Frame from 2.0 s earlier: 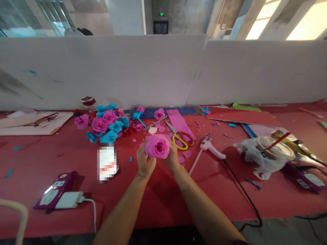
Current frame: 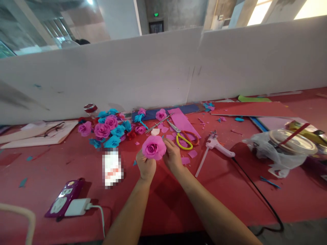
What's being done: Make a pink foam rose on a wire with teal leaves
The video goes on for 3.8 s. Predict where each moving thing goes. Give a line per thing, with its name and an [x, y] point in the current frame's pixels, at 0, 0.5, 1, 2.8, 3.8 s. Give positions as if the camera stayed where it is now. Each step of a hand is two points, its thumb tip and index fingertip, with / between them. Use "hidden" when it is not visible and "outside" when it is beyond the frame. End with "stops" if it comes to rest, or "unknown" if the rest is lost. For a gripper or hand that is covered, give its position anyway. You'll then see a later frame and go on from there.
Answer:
pink foam rose on a wire stem: [154, 148] [156, 147] [158, 146] [159, 147] [132, 110]
left hand: [153, 149]/[154, 156] [155, 150]/[156, 155] [155, 149]/[157, 155] [160, 147]/[161, 149] [129, 113]/[129, 113]

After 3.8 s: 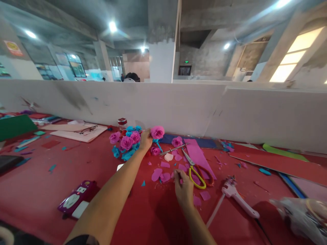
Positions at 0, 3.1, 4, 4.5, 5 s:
pink foam rose on a wire stem: [157, 133] [175, 171] [182, 182] [182, 179] [178, 174]
left hand: [154, 135]/[154, 135] [178, 170]/[176, 170] [178, 175]/[183, 180] [175, 175]/[182, 178] [175, 173]/[180, 173]
right hand: [176, 172]/[173, 175] [190, 170]/[188, 170] [186, 175]/[184, 173] [188, 174]/[186, 172] [198, 168]/[196, 168]

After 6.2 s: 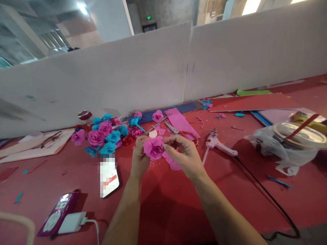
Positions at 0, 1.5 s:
pink foam rose on a wire stem: [154, 148] [160, 133]
right hand: [164, 146]/[163, 145] [170, 139]/[172, 138]

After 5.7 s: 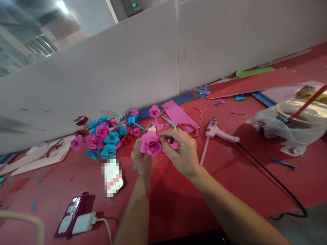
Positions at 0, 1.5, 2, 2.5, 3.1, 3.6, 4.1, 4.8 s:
left hand: [152, 144]/[151, 144] [154, 145]/[154, 143] [156, 146]/[157, 149] [156, 146]/[155, 148] [152, 144]/[150, 146] [151, 144]/[151, 147] unknown
right hand: [164, 138]/[159, 138] [162, 142]/[159, 141] [164, 140]/[159, 141] [166, 139]/[162, 138] [166, 138]/[164, 141] [161, 144]/[158, 143] [157, 142]/[157, 141] [161, 143]/[157, 142]

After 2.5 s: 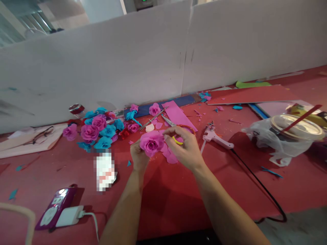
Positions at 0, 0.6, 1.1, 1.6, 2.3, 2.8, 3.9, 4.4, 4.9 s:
pink foam rose on a wire stem: [152, 144] [147, 141] [148, 141] [146, 140] [149, 139] [144, 137] [149, 140] [151, 141] [143, 138]
right hand: [167, 137]/[163, 136] [167, 137]/[165, 139] [162, 142]/[159, 140] [158, 139]/[157, 139] [161, 141]/[158, 140] [165, 135]/[163, 134] [159, 139]/[161, 139] [163, 138]/[160, 135] [163, 137]/[160, 133]

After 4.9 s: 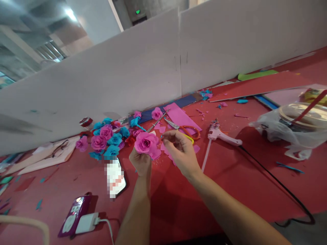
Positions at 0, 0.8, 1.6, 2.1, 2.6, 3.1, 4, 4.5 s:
pink foam rose on a wire stem: [147, 144] [150, 149] [146, 145] [151, 145] [153, 146] [157, 147] [155, 144] [132, 140]
right hand: [164, 141]/[161, 137] [161, 144]/[157, 145] [157, 148]/[158, 145] [165, 145]/[162, 142] [163, 143]/[162, 142] [168, 143]/[162, 141] [172, 136]/[169, 136] [159, 145]/[158, 147]

